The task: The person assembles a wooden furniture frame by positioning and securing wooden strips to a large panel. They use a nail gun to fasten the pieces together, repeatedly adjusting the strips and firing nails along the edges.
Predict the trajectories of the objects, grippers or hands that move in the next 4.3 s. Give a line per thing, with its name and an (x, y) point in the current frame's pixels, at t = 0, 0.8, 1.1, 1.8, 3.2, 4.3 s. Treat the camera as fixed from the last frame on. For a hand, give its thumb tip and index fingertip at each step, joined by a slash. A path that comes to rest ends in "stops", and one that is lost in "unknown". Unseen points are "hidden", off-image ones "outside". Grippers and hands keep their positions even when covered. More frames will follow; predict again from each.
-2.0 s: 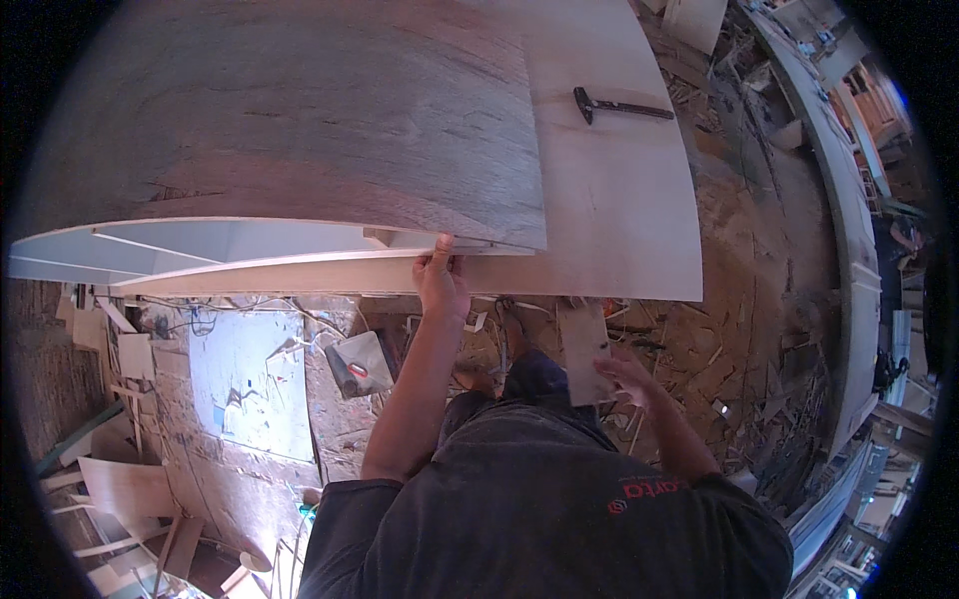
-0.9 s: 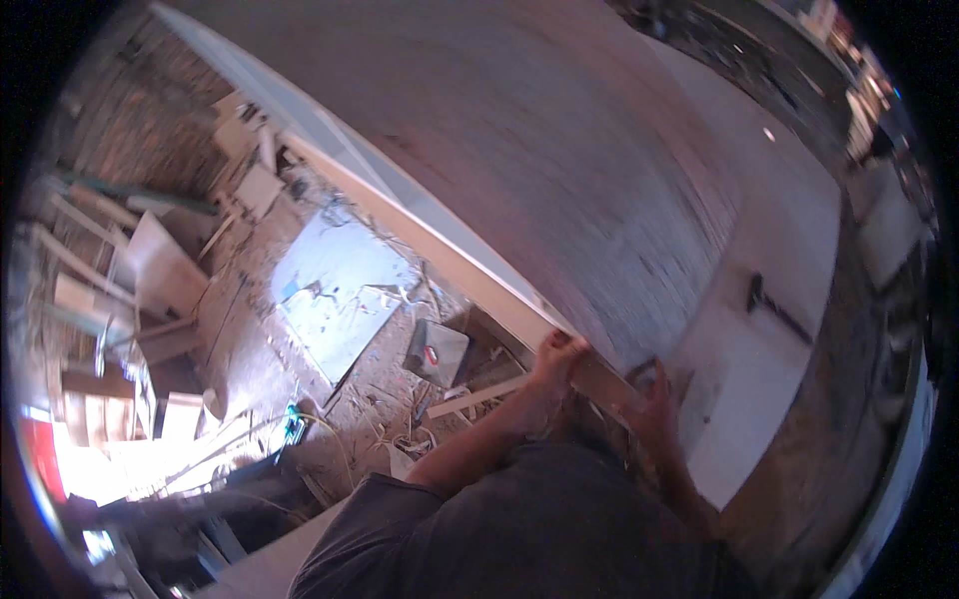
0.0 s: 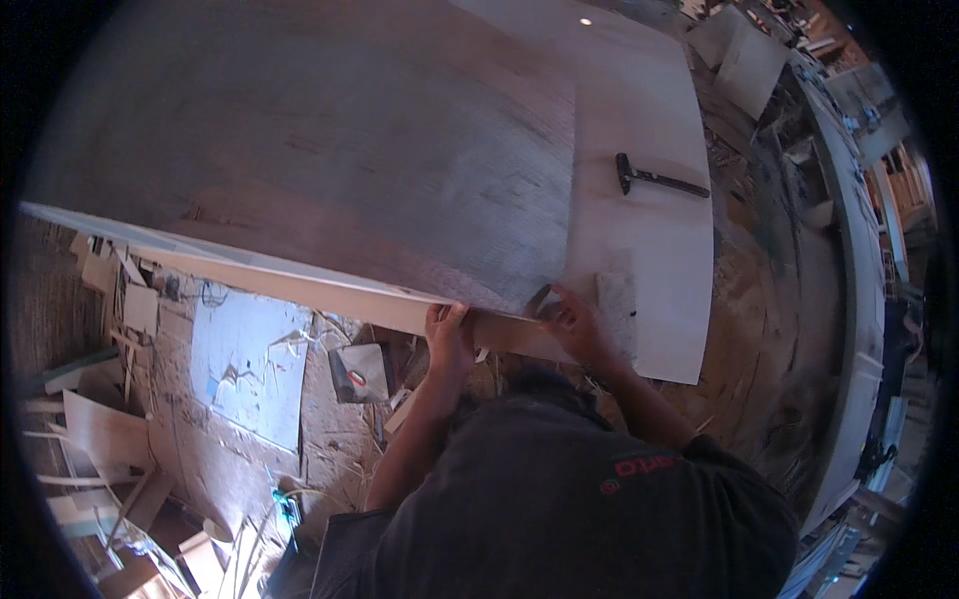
small rectangular wooden block: (616, 311) (616, 311) (616, 311) (592, 322) (511, 359) (499, 379)
large plywood cabinet frame with white shelves: (337, 165) (313, 199) (331, 210) (357, 224) (347, 190) (317, 99)
left hand: (462, 307)/(451, 294) (460, 316)/(447, 308) (455, 324)/(442, 315) (443, 324)/(438, 319) (439, 311)/(437, 307) (430, 380)/(425, 371)
right hand: (545, 325)/(555, 285) (553, 334)/(564, 280) (542, 349)/(549, 290) (586, 358)/(605, 315) (513, 364)/(529, 356) (548, 364)/(564, 345)

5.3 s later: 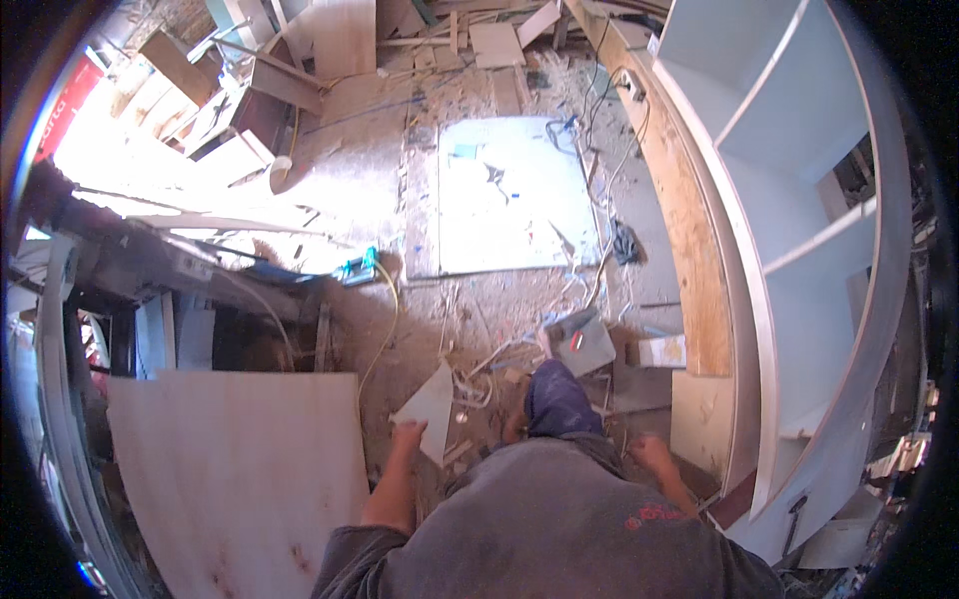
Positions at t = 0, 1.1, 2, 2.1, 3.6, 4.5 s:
large L-shaped wooden try square: hidden hidden hidden hidden (684, 24) (720, 32)
left hand: (431, 425)/(421, 425) (412, 171)/(407, 175) (527, 168)/(532, 166) (535, 171)/(538, 169) (452, 91)/(448, 99) (486, 50)/(476, 57)
right hand: (632, 451)/(631, 446) (568, 210)/(569, 214) (497, 307)/(495, 311) (508, 314)/(507, 318) (665, 31)/(668, 32) (715, 48)/(734, 53)

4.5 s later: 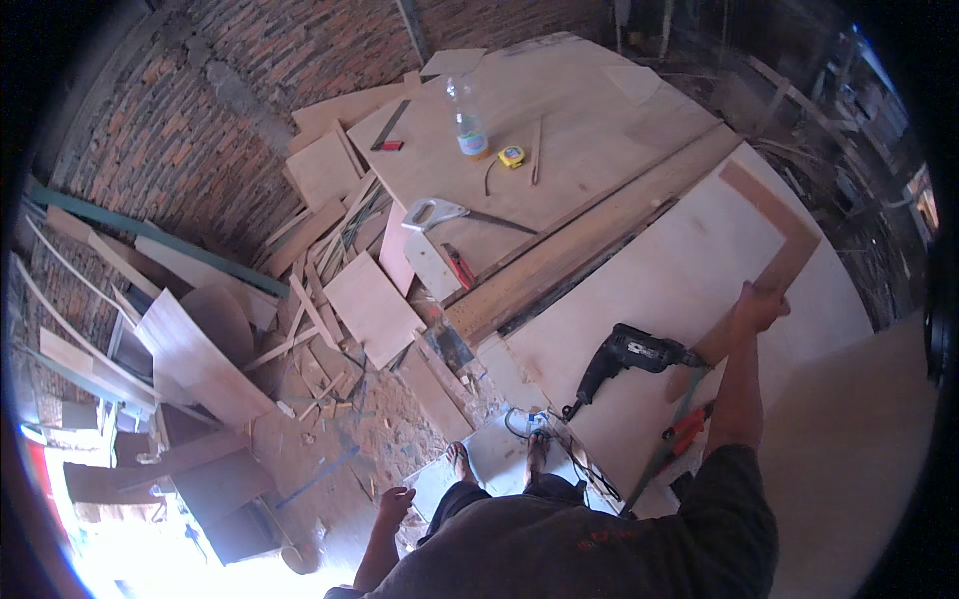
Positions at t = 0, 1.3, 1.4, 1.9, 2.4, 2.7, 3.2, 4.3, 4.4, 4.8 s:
large L-shaped wooden try square: (772, 277) outside outside hidden hidden hidden hidden hidden hidden hidden
left hand: (414, 492)/(406, 491) (555, 597)/(568, 591) outside outside outside outside outside outside unknown
right hand: (749, 282)/(780, 283) outside outside outside unknown

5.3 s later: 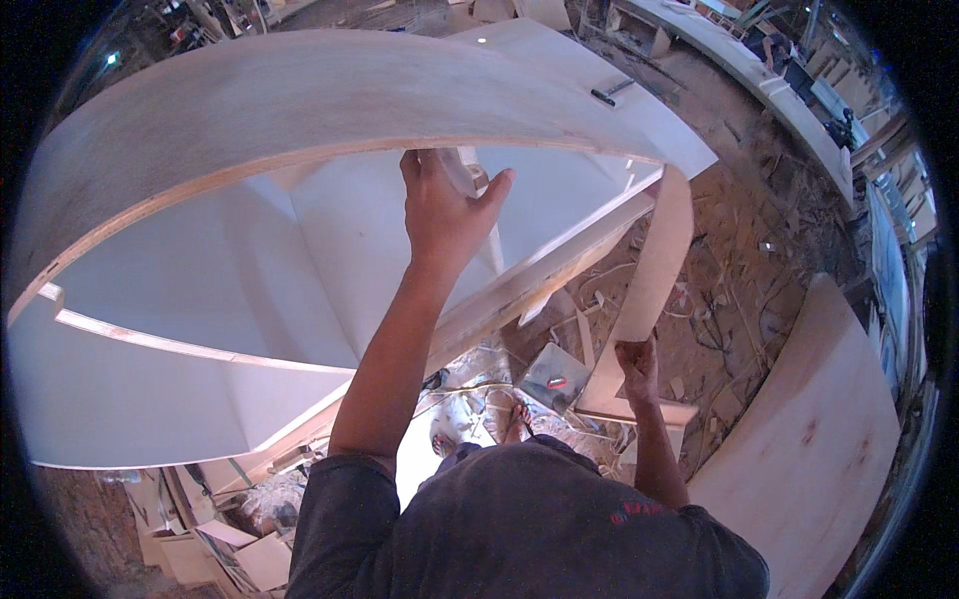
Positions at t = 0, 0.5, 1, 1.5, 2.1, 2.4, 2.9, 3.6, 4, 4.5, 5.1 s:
large L-shaped wooden try square: (646, 299) (649, 142) (576, 123) (584, 119) (556, 119) (574, 120) (643, 238) (360, 441) (251, 500) (207, 525) (186, 498)
left hand: (505, 177)/(438, 141) (490, 149)/(472, 140) (477, 153)/(461, 134) (488, 158)/(455, 132) (491, 263)/(451, 201) (490, 273)/(455, 219) (482, 364)/(473, 317) (426, 477)/(390, 449) (350, 518)/(334, 508) (262, 572)/(262, 569) (186, 522)/(187, 519)
right hand: (619, 347)/(633, 324) (625, 175)/(642, 163) (560, 161)/(588, 148) (562, 161)/(590, 152) (513, 196)/(548, 181) (528, 193)/(563, 178) (583, 300)/(604, 258) (408, 453)/(400, 440) (284, 542)/(279, 528) (252, 534)/(238, 520) (336, 481)/(338, 467)

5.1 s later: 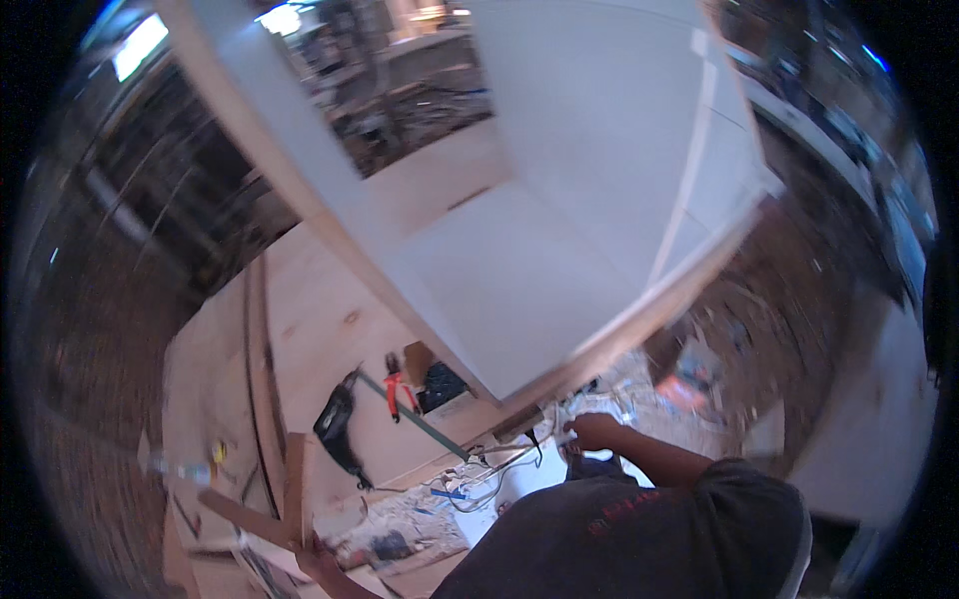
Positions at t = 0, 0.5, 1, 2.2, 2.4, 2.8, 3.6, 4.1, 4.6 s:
large L-shaped wooden try square: (297, 502) (303, 451) hidden hidden hidden hidden hidden hidden hidden
large plywood cabinet frame with white shelves: (524, 210) (524, 210) (524, 210) (524, 210) (524, 210) (524, 210) (524, 210) (685, 184) (712, 190)
left hand: (291, 532)/(289, 529) (307, 483)/(306, 489) (541, 490)/(540, 490) (731, 312)/(731, 321) (738, 327)/(738, 334) (762, 322)/(762, 327) (762, 246)/(762, 252) (787, 219)/(764, 214) (772, 213)/(759, 211)
right hand: (572, 446)/(569, 434) (629, 530)/(637, 525) (689, 515)/(694, 511) (761, 462)/(762, 462) (788, 439)/(787, 436) (821, 366)/(820, 367) (780, 207)/(774, 209) (739, 180)/(734, 189) (753, 184)/(750, 192)

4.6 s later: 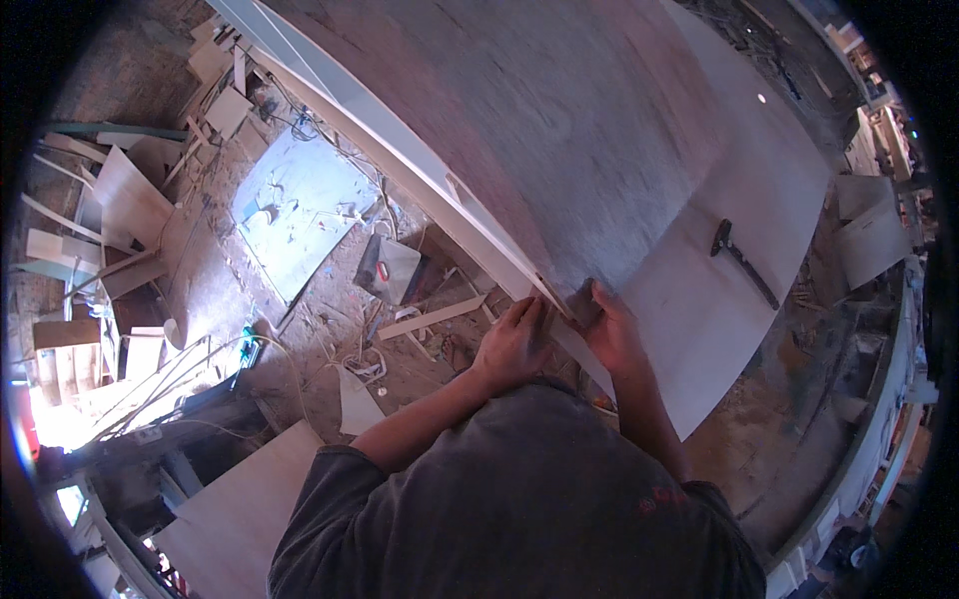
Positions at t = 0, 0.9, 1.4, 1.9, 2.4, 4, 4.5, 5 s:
small rectangular wooden block: (544, 322) (546, 312) (442, 357) (387, 367) (402, 321) (627, 298) (654, 305) (654, 306)
large plywood cabinet frame with white shelves: (509, 135) (523, 141) (516, 132) (511, 135) (484, 114) stops
left hand: (549, 346)/(538, 296) (550, 342)/(531, 282) (421, 398)/(426, 352) (374, 409)/(382, 395) (398, 353)/(404, 350) (516, 336)/(515, 312) (453, 220)/(441, 196) (430, 273)/(417, 253)
right hand: (603, 285)/(588, 279) (589, 295)/(578, 296) (594, 296)/(585, 301) (587, 301)/(584, 312) (562, 314)/(594, 263) (628, 306)/(645, 278) (635, 305)/(661, 271) (565, 327)/(600, 283)

